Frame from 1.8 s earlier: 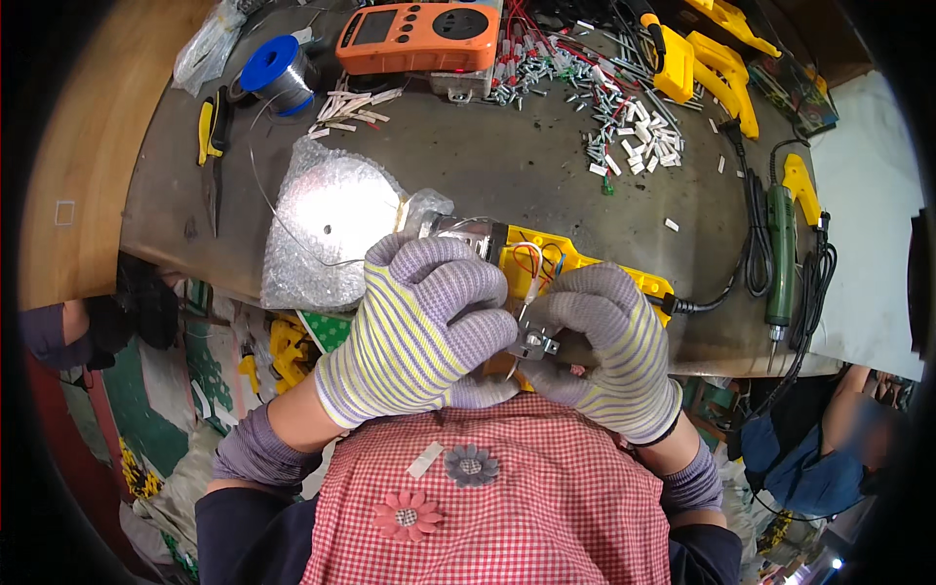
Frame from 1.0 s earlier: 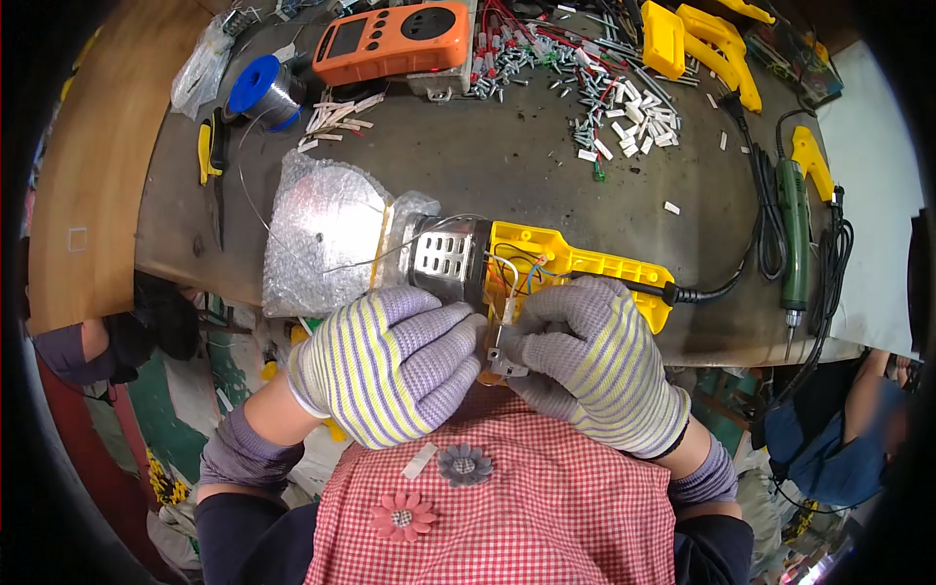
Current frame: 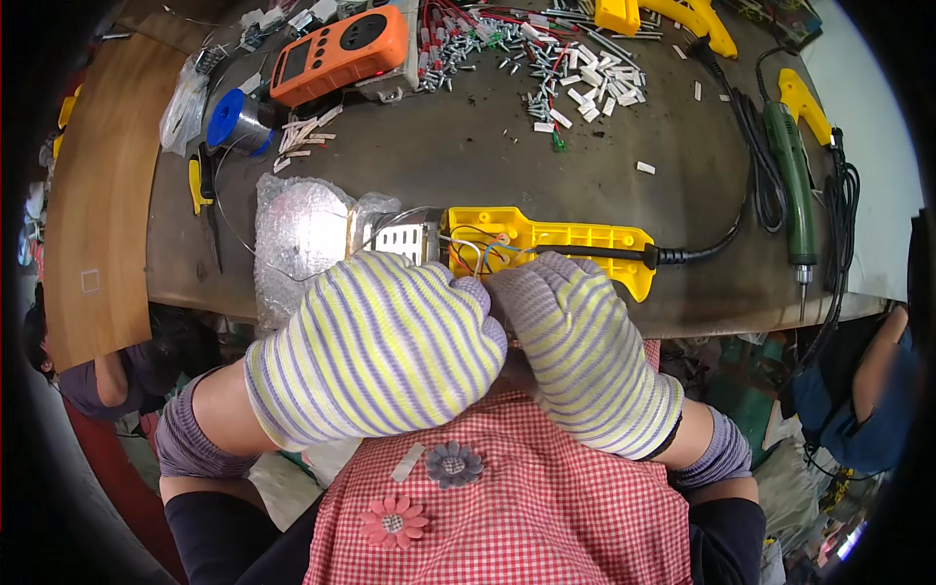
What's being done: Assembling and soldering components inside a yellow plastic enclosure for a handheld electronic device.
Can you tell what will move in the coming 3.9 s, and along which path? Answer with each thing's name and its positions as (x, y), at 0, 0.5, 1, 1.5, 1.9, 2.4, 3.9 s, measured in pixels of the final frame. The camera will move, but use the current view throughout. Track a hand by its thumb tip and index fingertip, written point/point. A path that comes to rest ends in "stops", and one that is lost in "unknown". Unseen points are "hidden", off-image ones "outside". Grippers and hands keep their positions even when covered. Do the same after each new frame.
left hand: (453, 353)/(446, 331) (448, 374)/(447, 332) (470, 386)/(480, 336) (472, 366)/(479, 318) (472, 368)/(479, 319) (462, 355)/(468, 328) (423, 369)/(435, 346)
right hand: (486, 338)/(486, 294) (488, 346)/(480, 271) (507, 321)/(483, 261) (467, 248)/(473, 219) (482, 245)/(482, 233) (458, 268)/(464, 252) outside

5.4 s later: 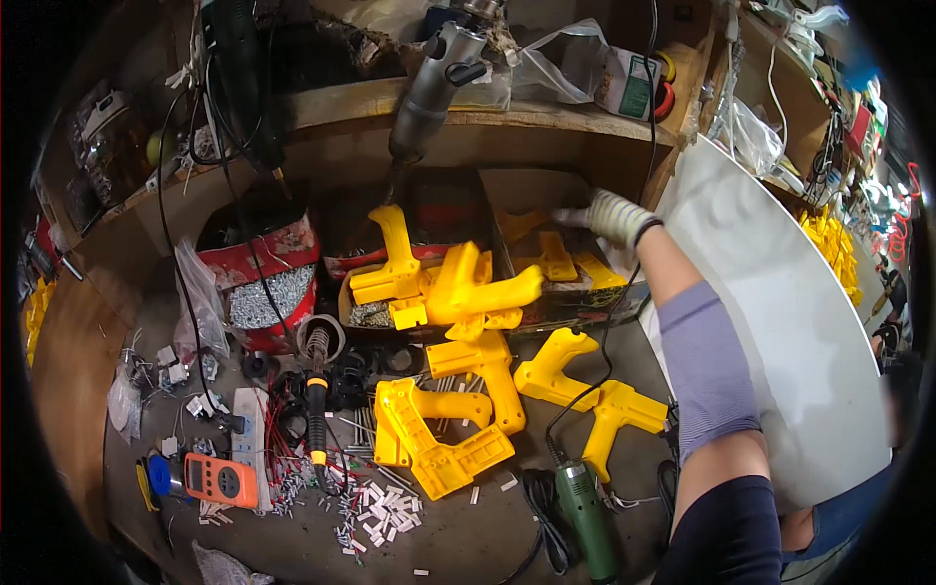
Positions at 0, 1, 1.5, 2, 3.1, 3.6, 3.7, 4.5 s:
yellow plastic housing half: hidden hidden hidden hidden (501, 517) outside outside outside
yellow plastic housing half: (556, 256) (587, 195) (445, 412) stops
yellow plastic housing half: (597, 272) (619, 262) (561, 298) (539, 436) stops
right hand: (553, 218)/(562, 212) (598, 215)/(597, 207) (504, 235)/(501, 238) (534, 231)/(537, 217) (531, 552)/(522, 537) outside/(438, 556) outside/(419, 559) outside/(354, 572)

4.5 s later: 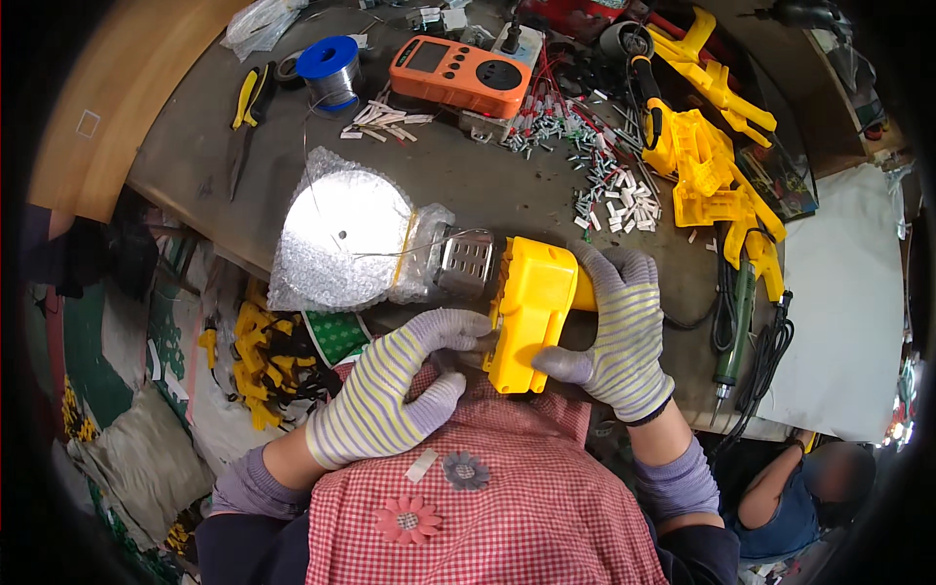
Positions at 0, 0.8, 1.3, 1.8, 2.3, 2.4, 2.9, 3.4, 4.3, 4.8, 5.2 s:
heating tool with round plate and yellow base shell: (483, 263) (483, 263) (483, 263) (422, 232) (415, 232) (406, 217) (400, 216) (378, 208) (445, 247) (480, 355) (548, 309)
yellow plastic housing half: (537, 290) (535, 281) (530, 281) (540, 284) (517, 260) (505, 244) (518, 246) (504, 244) (500, 271) (549, 332) (565, 351)
left hand: (461, 386)/(479, 324) (490, 370)/(545, 238) (486, 383)/(545, 237) (523, 380)/(576, 263) (471, 345)/(519, 314) (465, 317)/(522, 301) (482, 317)/(527, 289) (484, 319)/(532, 287) (457, 294)/(460, 196) (474, 394)/(467, 285) (487, 411)/(494, 306)
right hand: (522, 365)/(584, 251) (583, 246)/(589, 239) (565, 237)/(578, 239) (559, 241)/(560, 238) (565, 241)/(556, 227) (562, 225)/(553, 206) (574, 247)/(549, 222) (548, 215)/(546, 201) (522, 285)/(559, 274) (557, 376)/(615, 348) (564, 402)/(612, 357)

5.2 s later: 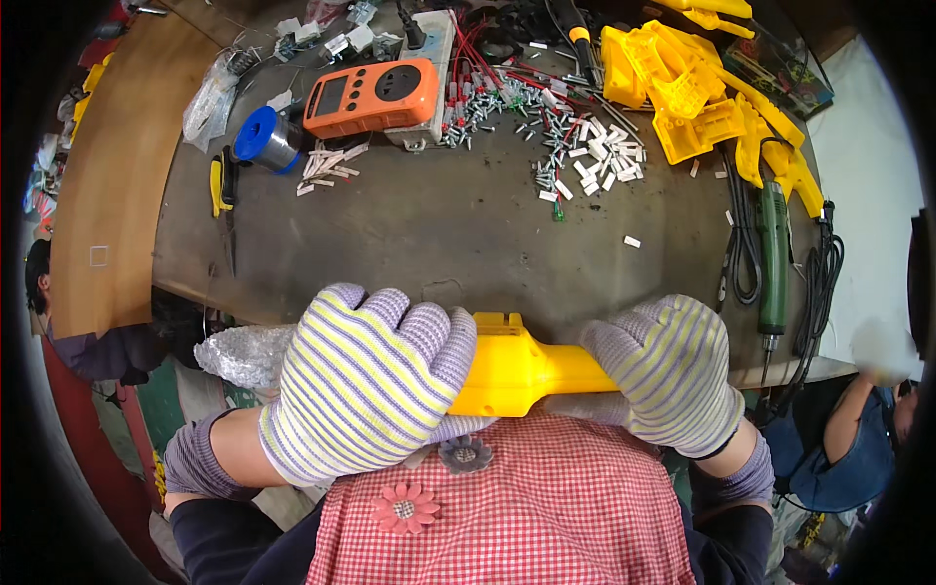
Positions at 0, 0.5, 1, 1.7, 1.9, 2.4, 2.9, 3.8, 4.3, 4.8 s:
heating tool with round plate and yellow base shell: (490, 325) (492, 323) (423, 290) (322, 279) (310, 262) (330, 288) (484, 305) stops
yellow plastic housing half: (500, 373) (495, 370) (498, 296) (508, 266) (502, 260) (492, 295) (640, 115) (667, 23) stops
yellow plastic housing half: (769, 111) (769, 111) (769, 111) (769, 111) (769, 111) (769, 111) (769, 111) (567, 166) (524, 158) (749, 149)
left hand: (473, 425)/(449, 326) (464, 417)/(439, 327) (459, 356)/(454, 270) (485, 367)/(513, 219) (476, 355)/(509, 205) (471, 394)/(505, 257) (487, 370)/(460, 249) (533, 234)/(563, 178) (466, 174)/(545, 177) (437, 308)/(429, 239)
right hand: (558, 404)/(603, 348) (610, 405)/(634, 329) (613, 303)/(629, 281) (567, 279)/(557, 213) (561, 276)/(557, 211) (559, 298)/(561, 248) (689, 175)/(711, 133) (537, 356)/(488, 365) (671, 291)/(659, 208) (721, 201)/(696, 131)

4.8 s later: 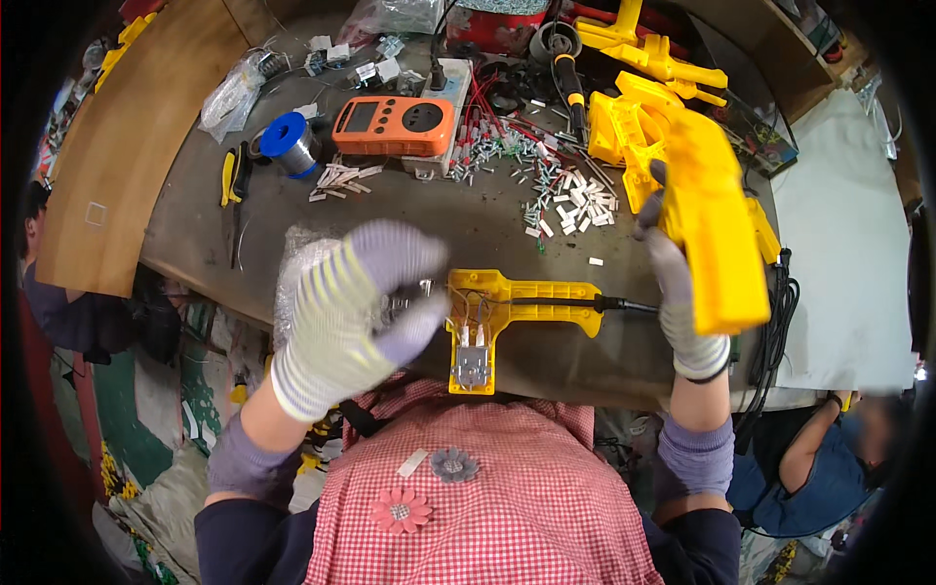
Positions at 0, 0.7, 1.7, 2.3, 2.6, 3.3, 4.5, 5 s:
yellow plastic housing half: (706, 197) (572, 333) (489, 309) (483, 307) (477, 310) (480, 314) (492, 310) (492, 310)
yellow plastic housing half: (641, 186) (641, 186) (641, 186) (641, 186) (641, 186) (641, 186) (663, 151) (621, 179)
left hand: (438, 305)/(436, 246) (468, 396)/(461, 348) (429, 375)/(445, 341) (417, 385)/(433, 335) (400, 381)/(431, 341) (461, 404)/(492, 287) (543, 392)/(578, 312) (562, 226)/(548, 161)
right hand: (674, 232)/(658, 179) (546, 331)/(561, 257) (498, 362)/(525, 259) (495, 375)/(520, 267) (473, 360)/(507, 257) (519, 262)/(528, 257) (669, 195)/(669, 186) (666, 230)/(638, 179)

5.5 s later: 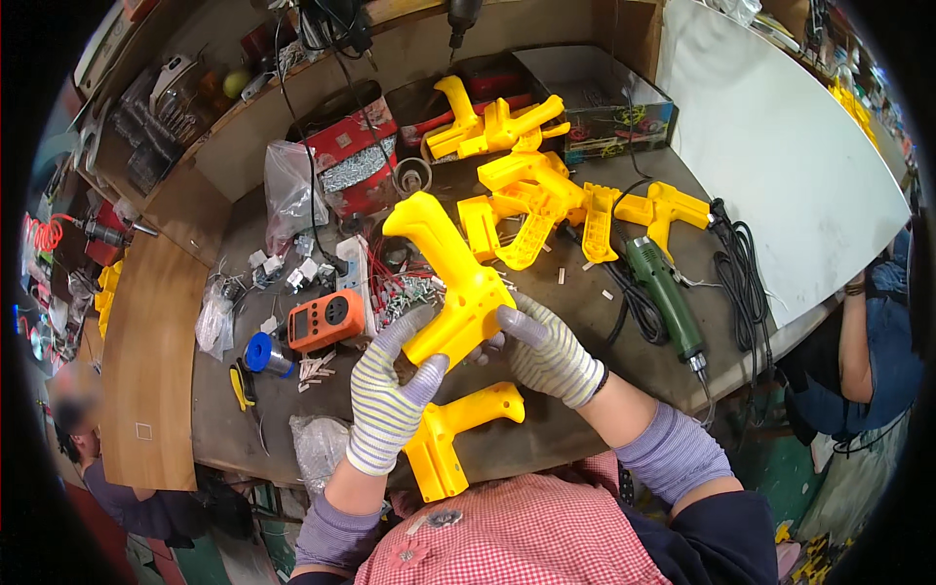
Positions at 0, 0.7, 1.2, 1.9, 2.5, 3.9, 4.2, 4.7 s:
yellow plastic housing half: (468, 300) (610, 219) (606, 219) stops
yellow plastic housing half: (537, 219) (537, 219) (543, 199) (481, 338) (454, 355) (488, 241) stops
long metal bolt: hidden hidden hidden hidden hidden hidden (480, 343) (486, 419)
left hand: (438, 362)/(424, 313) (437, 416)/(436, 384) (424, 416)/(424, 384) (429, 362)/(400, 310) (389, 372)/(384, 342) (408, 330)/(409, 309) (398, 368)/(406, 343) (430, 416)/(435, 396)
right hand: (509, 311)/(474, 294) (629, 210)/(635, 204) (542, 212)/(547, 178) (504, 251)/(486, 245) (470, 318)/(460, 271) (503, 251)/(508, 251) (464, 360)/(460, 342) (486, 413)/(486, 391)

